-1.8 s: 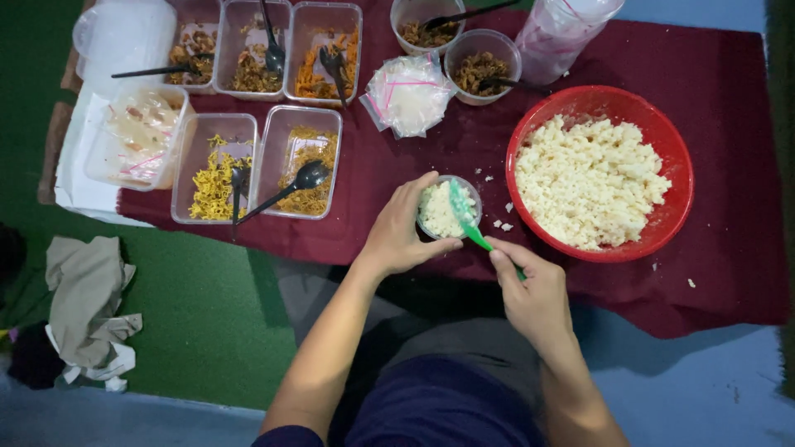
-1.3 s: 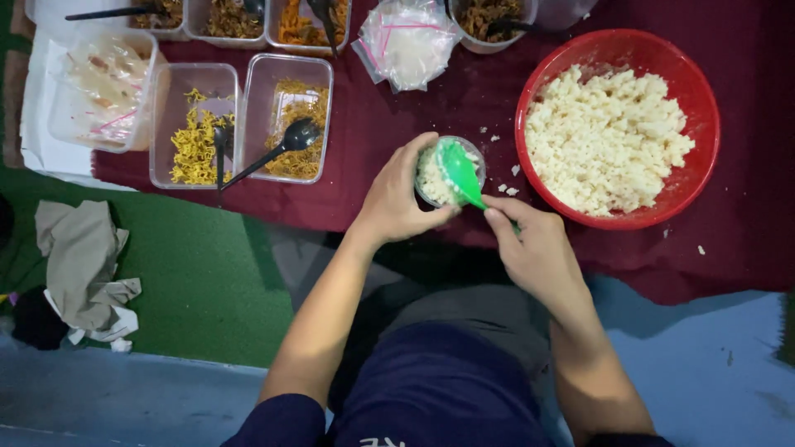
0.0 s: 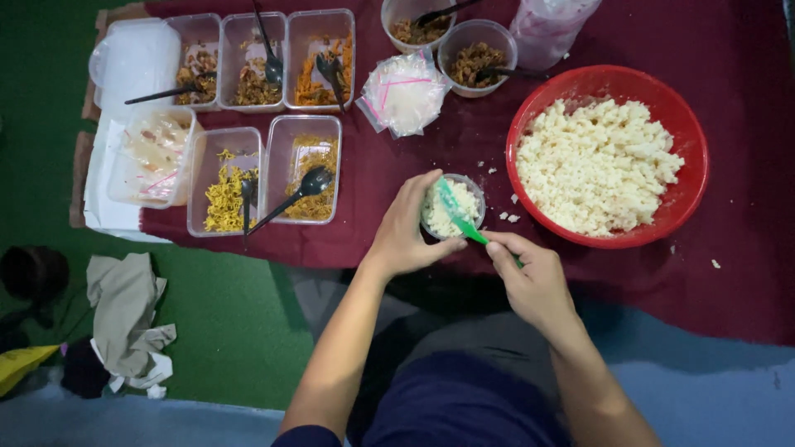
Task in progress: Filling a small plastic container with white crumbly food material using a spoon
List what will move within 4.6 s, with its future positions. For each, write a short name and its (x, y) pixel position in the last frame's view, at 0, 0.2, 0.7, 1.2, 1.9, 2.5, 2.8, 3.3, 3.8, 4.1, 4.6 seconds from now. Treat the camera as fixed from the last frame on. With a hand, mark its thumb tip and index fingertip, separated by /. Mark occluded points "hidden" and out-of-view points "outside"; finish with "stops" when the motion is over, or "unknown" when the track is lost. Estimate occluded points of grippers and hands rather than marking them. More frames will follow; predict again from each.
left hand: (463, 246)/(441, 172) (464, 247)/(442, 174) (461, 245)/(446, 195) (463, 243)/(445, 207) (462, 243)/(443, 197) (461, 243)/(443, 189) (463, 242)/(443, 188) (466, 242)/(443, 187) (467, 244)/(447, 186) (466, 243)/(446, 185) (466, 243)/(439, 196)

